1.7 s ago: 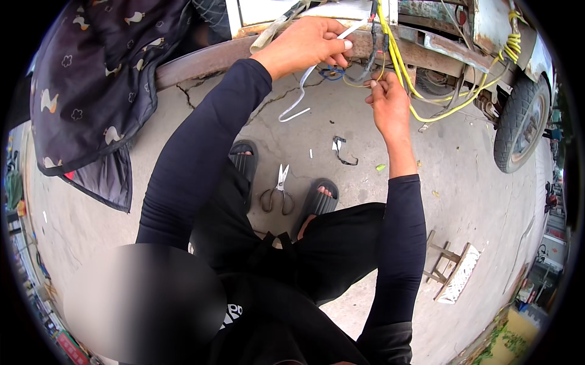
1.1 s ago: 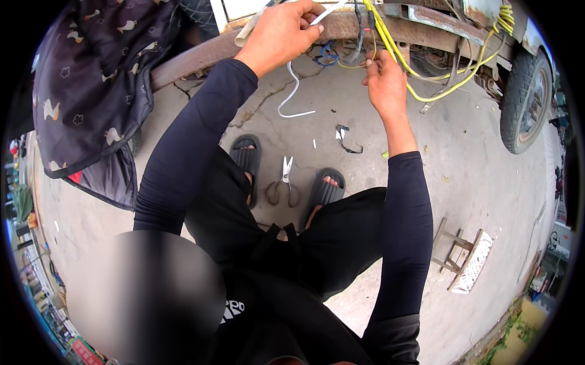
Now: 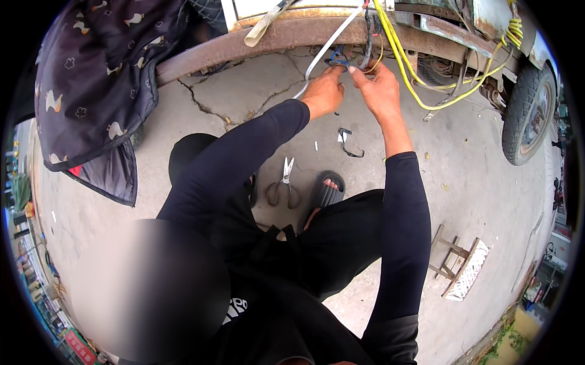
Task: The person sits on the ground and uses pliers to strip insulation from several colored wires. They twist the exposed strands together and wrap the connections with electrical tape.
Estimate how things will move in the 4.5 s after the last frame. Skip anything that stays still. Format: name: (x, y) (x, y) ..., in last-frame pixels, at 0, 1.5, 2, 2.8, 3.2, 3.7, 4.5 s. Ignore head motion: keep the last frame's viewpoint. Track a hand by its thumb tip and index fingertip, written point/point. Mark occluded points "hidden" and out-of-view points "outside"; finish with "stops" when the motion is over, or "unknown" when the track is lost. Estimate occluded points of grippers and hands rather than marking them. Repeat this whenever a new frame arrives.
thin red, yellow and blue wires: (346, 66) (358, 68) (380, 62) (384, 41) (376, 50) (364, 52) (371, 103)
gray and black sheathed cable: (368, 46) (368, 46) (366, 31) (386, 13) (385, 7) (378, 4) (374, 49)
left hand: (342, 86)/(341, 69) (351, 61)/(347, 67) (370, 51)/(365, 54) (395, 27)/(394, 37) (392, 23)/(384, 34) (399, 20)/(393, 32) (407, 32)/(400, 36)
right hand: (356, 70)/(364, 68) (390, 49)/(384, 48) (393, 23)/(385, 34) (388, 36)/(398, 48) (390, 40)/(391, 52) (386, 37)/(383, 57) (364, 126)/(361, 139)

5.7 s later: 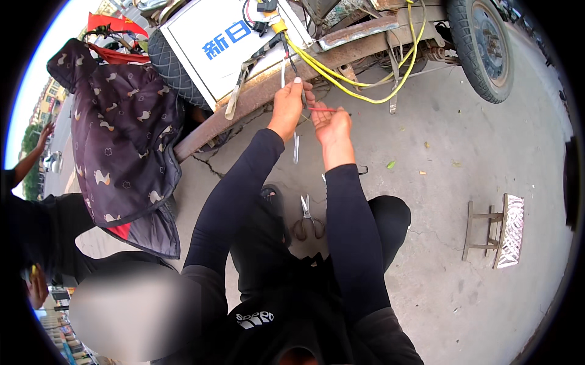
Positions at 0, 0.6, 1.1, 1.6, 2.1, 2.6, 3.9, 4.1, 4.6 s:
thin red, yellow and blue wires: (318, 109) hidden hidden (312, 91) (299, 131) (274, 142) (263, 137) (262, 132) (270, 122)
gray and black sheathed cable: (297, 75) (289, 48) (288, 44) (300, 67) (294, 95) (282, 95) (288, 84) (303, 82) (309, 87)
left hand: (300, 78)/(312, 86) (292, 50)/(298, 66) (288, 45)/(292, 60) (302, 80)/(308, 69) (288, 127)/(284, 122) (266, 125)/(273, 126) (262, 107)/(262, 113) (249, 115)/(254, 116) (257, 113)/(261, 109)
right hand: (341, 109)/(326, 106) (304, 88)/(303, 91) (303, 74)/(296, 75) (314, 99)/(306, 111) (286, 158)/(295, 153) (275, 127)/(277, 118) (260, 116)/(268, 111) (266, 117)/(273, 115) (280, 124)/(286, 120)

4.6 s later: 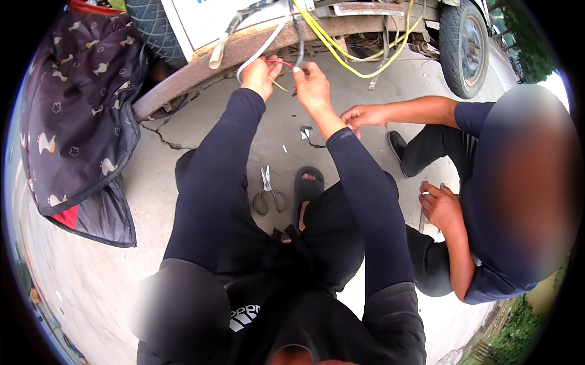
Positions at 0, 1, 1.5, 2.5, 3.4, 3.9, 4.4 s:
metal scissors: (267, 190) (267, 190) (273, 185) (287, 167) (284, 167) (285, 164) (290, 177)
thin red, yellow and blue wires: (279, 68) (284, 72) (291, 71) (318, 92) (319, 71) (317, 68) (292, 83)
left hand: (263, 56)/(266, 54) (274, 73)/(277, 71) (282, 66)/(282, 68) (311, 79)/(309, 72) (307, 47)/(311, 54) (305, 48)/(314, 53) (284, 97)/(291, 80)
right hand: (296, 69)/(300, 68) (265, 190)/(268, 186) (274, 187)/(274, 182) (315, 184)/(315, 186) (307, 157)/(306, 158) (294, 152)/(293, 154) (282, 179)/(284, 181)

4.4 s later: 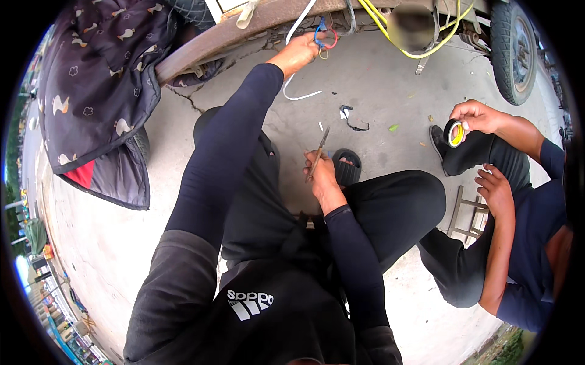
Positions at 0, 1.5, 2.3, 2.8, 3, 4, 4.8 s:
metal scissors: (319, 153) (293, 168) (293, 168) (293, 168) (293, 168) (293, 168) hidden
thin red, yellow and blue wires: (326, 42) (317, 43) (321, 41) (342, 25) (341, 20) (317, 25) (305, 35)
left hand: (315, 55)/(325, 39) (310, 57)/(315, 45) (312, 38)/(316, 42) (331, 26)/(329, 24) (334, 21)/(337, 22) (318, 41)/(325, 47) (309, 49)/(315, 58)
right hand: (307, 152)/(309, 154) (301, 131)/(310, 124) (331, 37)/(329, 39) (342, 50)/(338, 45) (340, 49)/(335, 43) (285, 175)/(288, 175) (292, 165)/(292, 156)

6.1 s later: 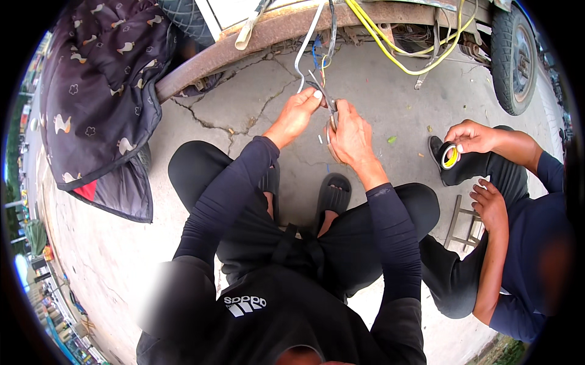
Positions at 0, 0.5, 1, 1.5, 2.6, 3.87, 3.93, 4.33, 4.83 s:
metal scissors: (328, 102) (326, 155) (296, 187) stops
black tape roll with yellow core: (449, 156) (449, 156) (449, 156) (449, 156) (445, 155) (344, 137) stops
thin red, yellow and blue wires: (322, 69) (311, 73) (311, 74) (320, 90) (312, 101) (299, 77) (301, 73) (319, 73) (325, 45)
left hand: (319, 92)/(327, 102) (287, 91)/(298, 100) (320, 120)/(317, 116) (333, 147)/(338, 138) (318, 53)/(321, 47) (303, 41)/(312, 45) (304, 40)/(314, 43) (320, 34)/(320, 36) (326, 34)/(323, 30)
right hand: (330, 125)/(338, 108) (311, 160)/(319, 158) (328, 74)/(341, 61) (319, 116)/(306, 113) (448, 163)/(438, 154) (312, 51)/(313, 39) (314, 42)/(317, 34) (323, 36)/(325, 31) (327, 35)/(329, 32)

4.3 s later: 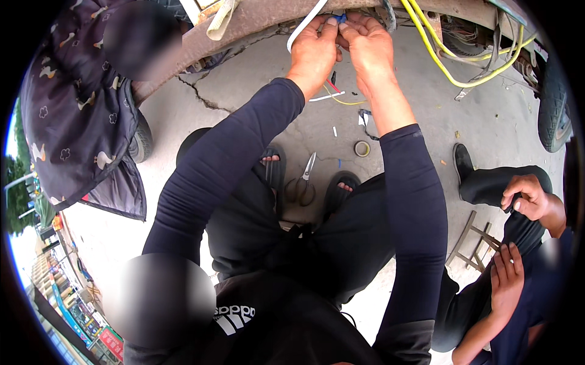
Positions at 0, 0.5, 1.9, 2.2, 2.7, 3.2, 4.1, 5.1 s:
thin red, yellow and blue wires: (331, 84) (344, 40) (320, 76) (325, 67) (308, 68) (304, 56) (334, 49) (309, 60)
left hand: (337, 21)/(338, 23) (348, 22)/(343, 15) (339, 31)/(335, 23) (338, 33)/(335, 25) (334, 29)/(323, 29) (326, 19)/(320, 19) (342, 16)/(345, 17) (333, 9)/(333, 22)
right hand: (342, 24)/(347, 16) (348, 24)/(353, 18) (340, 11)/(339, 17) (337, 14)/(341, 17) (332, 25)/(340, 27) (344, 38)/(345, 51) (348, 12)/(344, 12) (344, 18)/(337, 17)

